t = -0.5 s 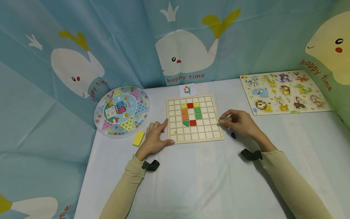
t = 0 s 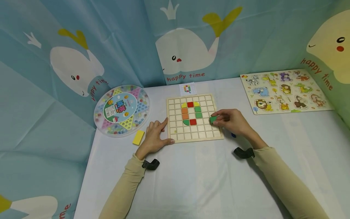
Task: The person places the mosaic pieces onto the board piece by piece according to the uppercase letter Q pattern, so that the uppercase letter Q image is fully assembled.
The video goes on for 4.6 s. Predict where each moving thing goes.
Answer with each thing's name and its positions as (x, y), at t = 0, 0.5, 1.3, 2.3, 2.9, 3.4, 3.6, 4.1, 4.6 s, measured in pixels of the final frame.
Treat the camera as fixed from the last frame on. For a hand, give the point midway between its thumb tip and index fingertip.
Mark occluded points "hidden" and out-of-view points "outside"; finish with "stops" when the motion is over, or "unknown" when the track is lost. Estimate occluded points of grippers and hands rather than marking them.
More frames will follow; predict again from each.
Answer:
green quarter-circle mosaic piece: (213, 120) (204, 121) (200, 122) stops
blue semicircle mosaic piece: (234, 135) hidden hidden hidden (234, 135) (229, 135) (227, 133) (207, 126) (198, 128)
right hand: (220, 120) (211, 122) (207, 122) (215, 121) (242, 133) (237, 134) (235, 132) (215, 125) (206, 128)

